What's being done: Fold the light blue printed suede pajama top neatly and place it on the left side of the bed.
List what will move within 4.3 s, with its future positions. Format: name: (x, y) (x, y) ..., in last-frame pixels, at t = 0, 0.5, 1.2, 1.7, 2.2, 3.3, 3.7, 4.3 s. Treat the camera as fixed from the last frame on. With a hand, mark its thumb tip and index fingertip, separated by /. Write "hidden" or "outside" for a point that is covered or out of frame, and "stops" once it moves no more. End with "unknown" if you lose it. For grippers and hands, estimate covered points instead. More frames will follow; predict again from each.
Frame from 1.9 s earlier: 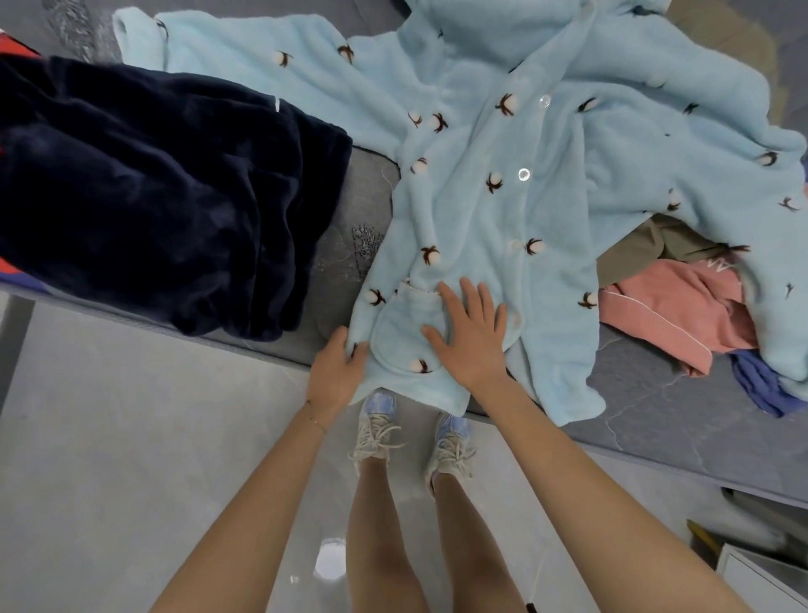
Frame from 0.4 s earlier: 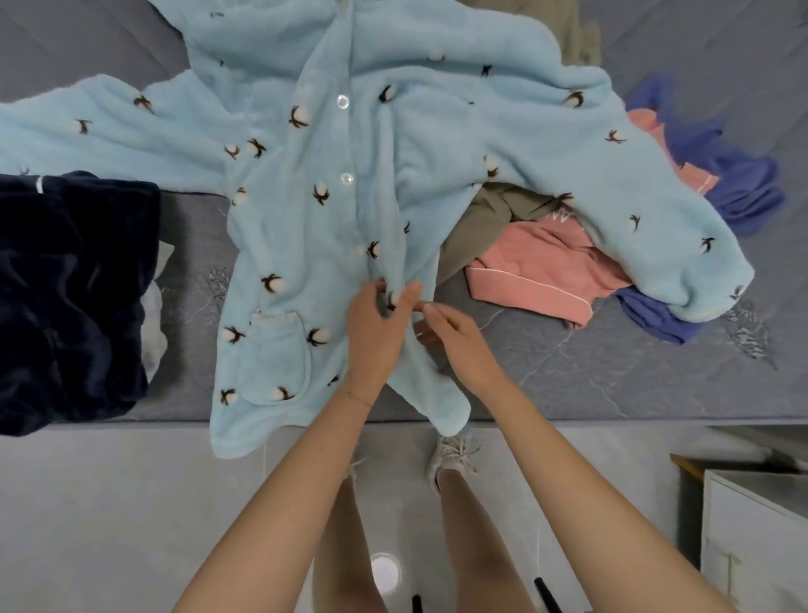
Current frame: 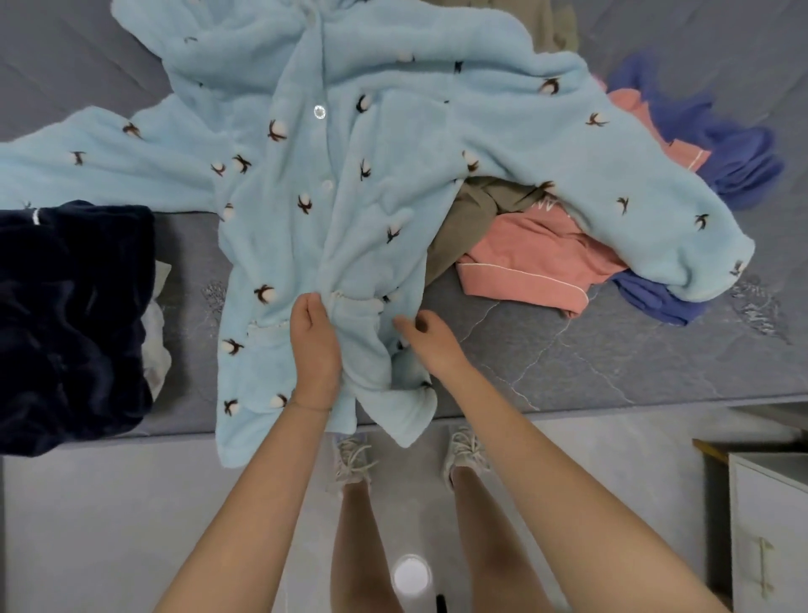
light blue printed pajama top: (328, 209) (349, 210) (370, 208) (365, 208) (349, 215) (329, 219) (326, 204) (306, 164)
left hand: (314, 297)/(327, 308) (372, 293)/(379, 300) (498, 340)/(475, 292) (437, 352)/(423, 318) (323, 389)/(323, 374) (304, 356)/(304, 322) (280, 295)/(268, 250) (209, 189)/(183, 144)
right hand: (396, 317)/(405, 328) (502, 299)/(505, 319) (546, 336)/(552, 354) (501, 343)/(517, 315) (404, 386)/(416, 343) (351, 377)/(369, 367) (331, 307)/(359, 261) (264, 195)/(281, 134)

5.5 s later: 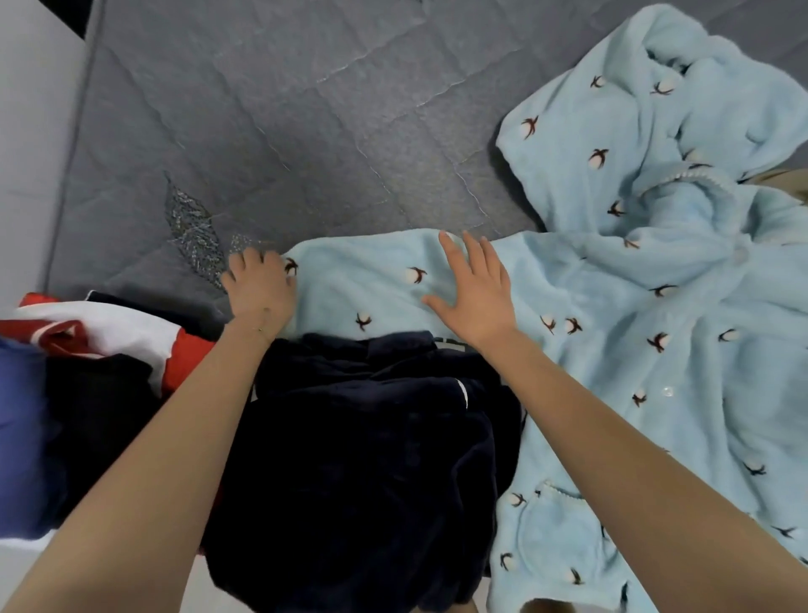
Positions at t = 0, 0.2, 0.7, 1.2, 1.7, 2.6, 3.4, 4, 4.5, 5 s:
light blue printed pajama top: (669, 386) (669, 387) (720, 406) (765, 441) (777, 444) outside outside outside (783, 441) (695, 408)
left hand: (288, 275)/(266, 257) (295, 262)/(289, 264) (451, 225)/(445, 236) (695, 333)/(683, 291) (783, 388)/(779, 332) outside outside outside outside (678, 298)/(689, 303)
right hand: (425, 293)/(447, 232) (408, 302)/(432, 236) (434, 334)/(484, 258) (755, 345)/(764, 341) outside outside outside outside outside (743, 355)/(789, 306)

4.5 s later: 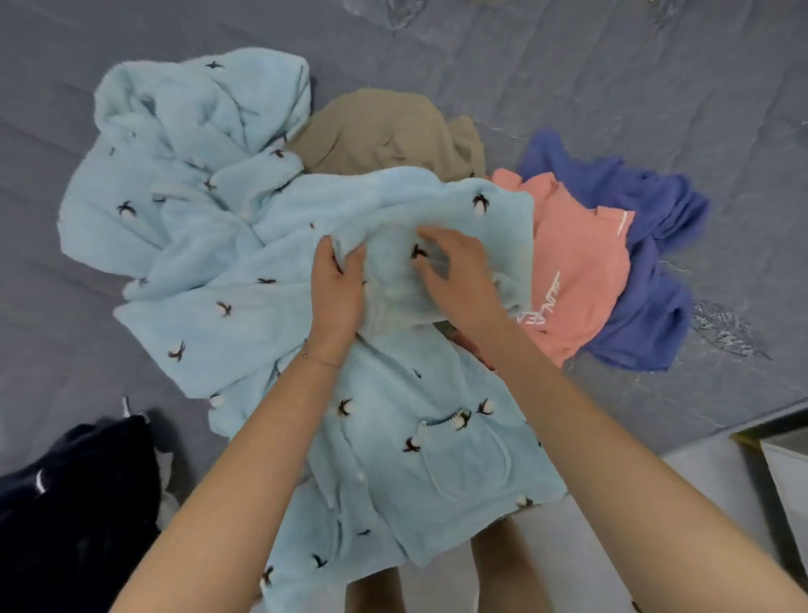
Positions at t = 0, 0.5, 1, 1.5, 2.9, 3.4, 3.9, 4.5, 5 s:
light blue printed pajama top: (353, 354) (289, 364) (290, 370) (285, 372) (365, 346) (349, 348) (331, 357) (314, 362) (318, 359)
left hand: (360, 243)/(360, 240) (126, 313)/(131, 312) (168, 332)/(165, 332) (201, 288)/(214, 278) (353, 248)/(336, 246) (385, 229)/(405, 241) (290, 258)/(284, 237) (183, 348)/(178, 347) (200, 351)/(151, 335)
right hand: (417, 260)/(417, 239) (268, 307)/(275, 246) (262, 305)/(268, 254) (262, 298)/(304, 239) (538, 236)/(560, 242) (462, 229)/(474, 235) (367, 256)/(385, 232) (295, 312)/(304, 259) (275, 302)/(291, 258)

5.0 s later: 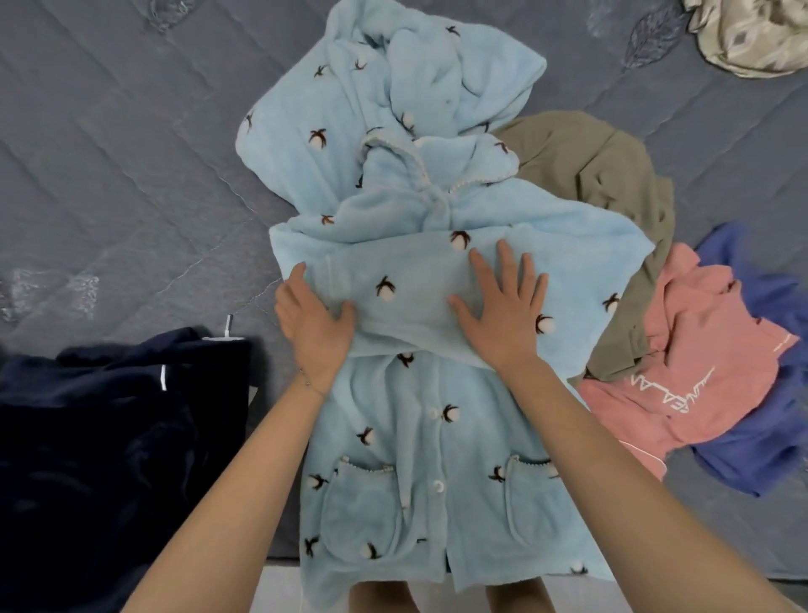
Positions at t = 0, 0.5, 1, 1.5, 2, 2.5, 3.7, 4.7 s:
light blue printed pajama top: (436, 354) (446, 351) (446, 351) (446, 351) (446, 351) (446, 374) (448, 288) (443, 275)
left hand: (350, 306)/(308, 271) (392, 209)/(361, 156) (400, 238)/(391, 199) (397, 420)/(385, 376) (356, 512)/(320, 483) (371, 550)/(355, 532) (340, 249)/(338, 228) (428, 209)/(418, 195)
right hand: (454, 292)/(474, 253) (461, 227)/(490, 177) (476, 277)/(501, 234) (466, 412)/(485, 363) (542, 508)/(581, 459) (545, 518)/(584, 504) (554, 225)/(550, 225) (530, 204)/(542, 197)

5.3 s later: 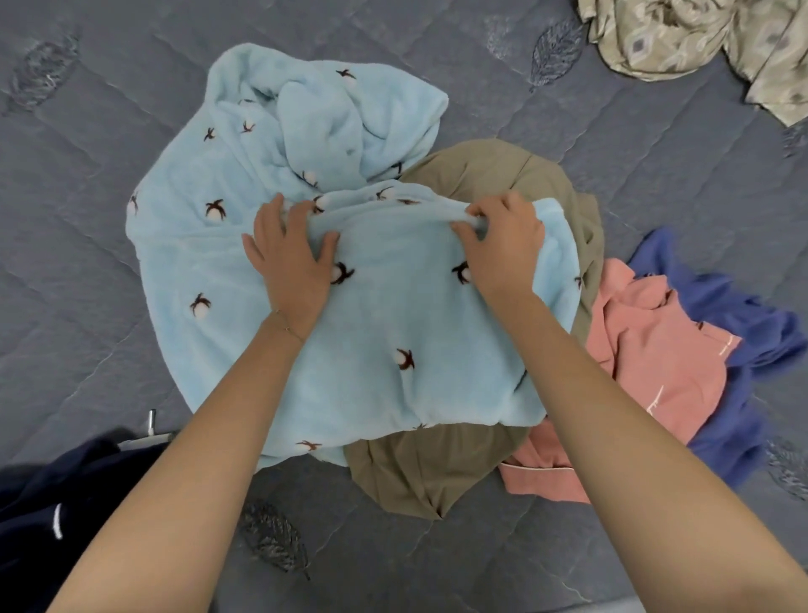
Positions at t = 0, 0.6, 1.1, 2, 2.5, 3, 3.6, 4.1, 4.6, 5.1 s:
light blue printed pajama top: (372, 316) (341, 317) (358, 312) (303, 326) (293, 331) (302, 331) (296, 336) (315, 393) (323, 402) (329, 414)
left hand: (330, 232)/(308, 210) (443, 307)/(416, 248) (430, 371)/(411, 325) (204, 388)/(195, 347) (128, 368)/(85, 352) (223, 381)/(201, 335) (168, 390)/(171, 400) (157, 396)/(181, 396) (169, 421)/(169, 420) (196, 587)/(174, 543)
right hand: (460, 221)/(470, 217) (506, 271)/(520, 265) (498, 297)/(522, 263) (173, 333)/(163, 313) (223, 369)/(246, 295) (251, 335)/(252, 285) (275, 343)/(294, 324) (314, 459)/(333, 416) (329, 488)/(356, 531) (305, 449)/(326, 401)

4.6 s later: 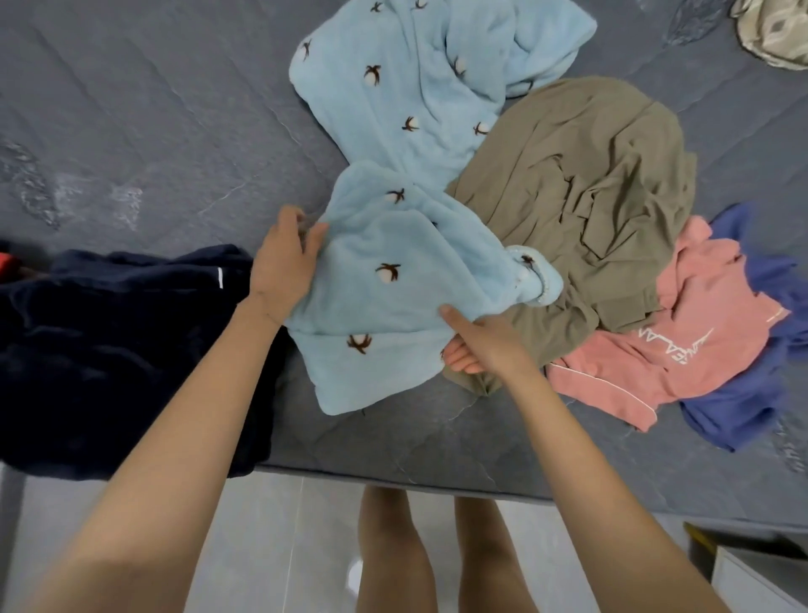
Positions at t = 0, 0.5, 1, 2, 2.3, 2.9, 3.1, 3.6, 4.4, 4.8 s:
light blue printed pajama top: (398, 284) (396, 297) (390, 287) (383, 294) (388, 295) (417, 367) (378, 425) outside (43, 366) (28, 363)
left hand: (321, 223)/(310, 230) (328, 344)/(306, 318) (308, 231)/(295, 240) (340, 317)/(280, 291) (338, 321)/(312, 316) (318, 380)/(335, 354) (204, 473)/(256, 394) outside outside outside
right hand: (438, 307)/(445, 352) (415, 282)/(435, 254) (445, 214)/(460, 225) (439, 283)/(477, 230) (439, 288)/(475, 238) (477, 280)/(479, 268) (477, 293)/(478, 258) outside (89, 342)/(155, 349) (67, 362)/(198, 321)

